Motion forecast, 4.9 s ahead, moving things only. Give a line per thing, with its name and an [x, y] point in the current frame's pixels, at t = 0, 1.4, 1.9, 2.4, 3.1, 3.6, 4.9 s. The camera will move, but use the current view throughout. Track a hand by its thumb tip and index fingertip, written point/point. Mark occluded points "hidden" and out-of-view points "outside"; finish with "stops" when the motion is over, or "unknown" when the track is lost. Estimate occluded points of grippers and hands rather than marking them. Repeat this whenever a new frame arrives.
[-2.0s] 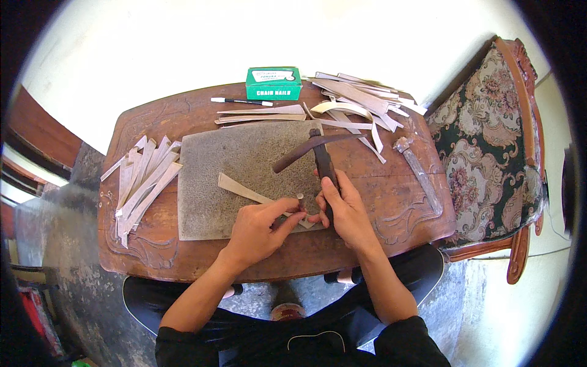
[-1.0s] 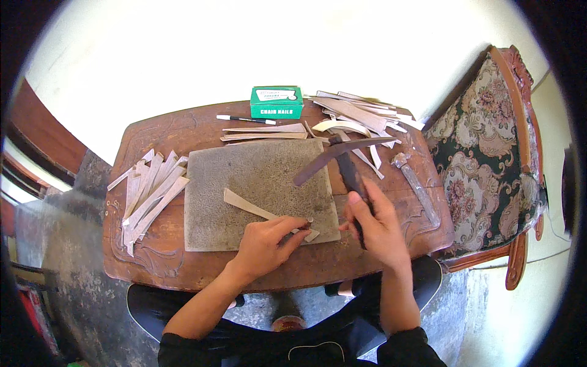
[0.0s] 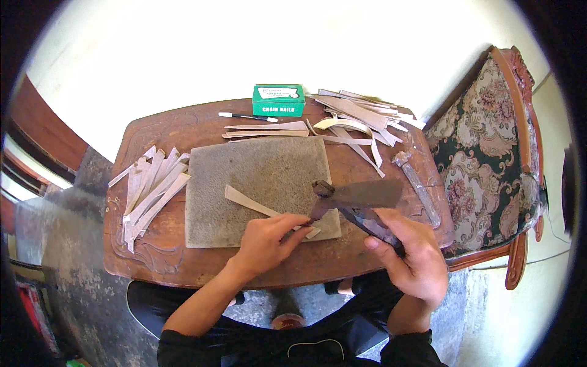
dark hammer with wooden handle: [360, 213] [331, 176] [328, 178] [326, 178] [360, 175] [374, 207] [378, 215]
thin metal hole punch: [309, 223] [299, 211] [302, 215] [306, 217] [313, 224] stops
right hand: [369, 243]/[375, 206] [333, 192]/[321, 190] [330, 193]/[318, 190] [328, 194]/[318, 191] [365, 207]/[363, 188] [377, 239]/[378, 205] [377, 246]/[381, 214]

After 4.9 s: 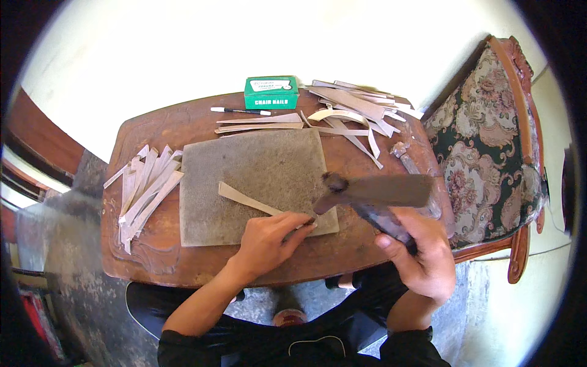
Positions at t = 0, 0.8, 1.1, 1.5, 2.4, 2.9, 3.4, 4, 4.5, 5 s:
dark hammer with wooden handle: [374, 209] [356, 202] [343, 164] [299, 170] [288, 173] stops
thin metal hole punch: [311, 220] [308, 221] [302, 211] [298, 216] [260, 222] stops
tapered tan leather strip: [263, 207] [263, 207] [263, 207] [263, 207] [260, 209] [253, 208] [180, 220] [139, 215] [143, 203] [146, 200]
left hand: [309, 230]/[306, 221] [309, 229]/[305, 220] [305, 224]/[300, 218] [288, 229]/[291, 221] [242, 213]/[246, 199] [229, 206]/[235, 193] [173, 234]/[170, 220] [141, 228]/[135, 221] [145, 222]/[138, 214] [231, 183]/[230, 172]
right hand: [375, 242]/[378, 208] [368, 233]/[367, 199] [352, 191]/[348, 175] [310, 189]/[314, 165] [292, 225]/[290, 209] [299, 225]/[292, 209] [247, 210]/[238, 202] [181, 185]/[173, 182] [195, 194]/[184, 185] [275, 143]/[271, 133]

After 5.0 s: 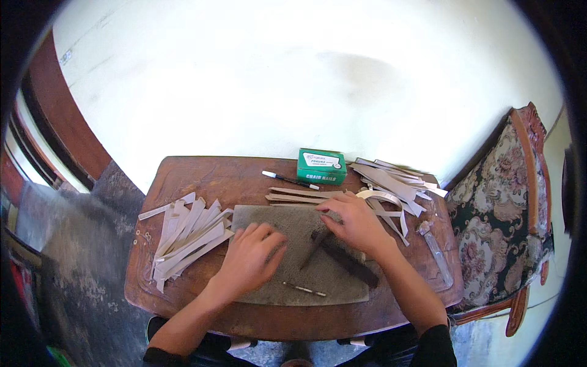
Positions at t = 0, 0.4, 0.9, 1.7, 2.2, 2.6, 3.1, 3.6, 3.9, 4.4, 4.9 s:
thin metal hole punch: [305, 289] [305, 289] [305, 289] [305, 289] [305, 289] [307, 290] [270, 239] [273, 243] [274, 245] [270, 249] [269, 255]
tapered tan leather strip: [305, 193] [305, 194] [305, 190] [308, 277] [308, 272] [305, 272] [306, 273] [306, 274] [305, 274] [305, 276] [306, 281]
left hand: [280, 250]/[281, 240] [284, 198]/[288, 187] [284, 193]/[286, 185] [283, 274]/[286, 269] [287, 269]/[292, 263] [300, 293]/[305, 284] [269, 245]/[267, 240] [273, 249]/[268, 242] [275, 251]/[270, 241] [272, 255]/[273, 246] [274, 260]/[274, 252]
right hand: [323, 219]/[321, 209] [325, 197]/[322, 192] [327, 199]/[324, 192] [329, 291]/[329, 284] [327, 287]/[328, 282] [331, 288]/[331, 282] [332, 290]/[331, 283] [334, 290]/[333, 283] [334, 290]/[333, 283] [335, 290]/[333, 282] [346, 264]/[351, 247]

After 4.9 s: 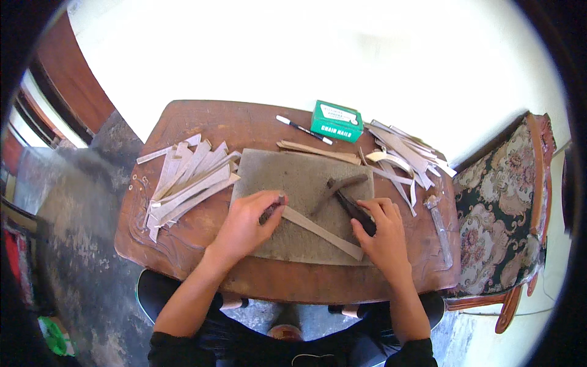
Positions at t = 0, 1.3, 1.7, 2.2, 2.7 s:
dark hammer with wooden handle: [348, 202] [326, 194] [326, 189] [338, 182] [334, 186]
right hand: [356, 223]/[362, 207] [329, 226]/[336, 190] [333, 222]/[339, 181] [337, 218]/[346, 177] [333, 220]/[339, 184]

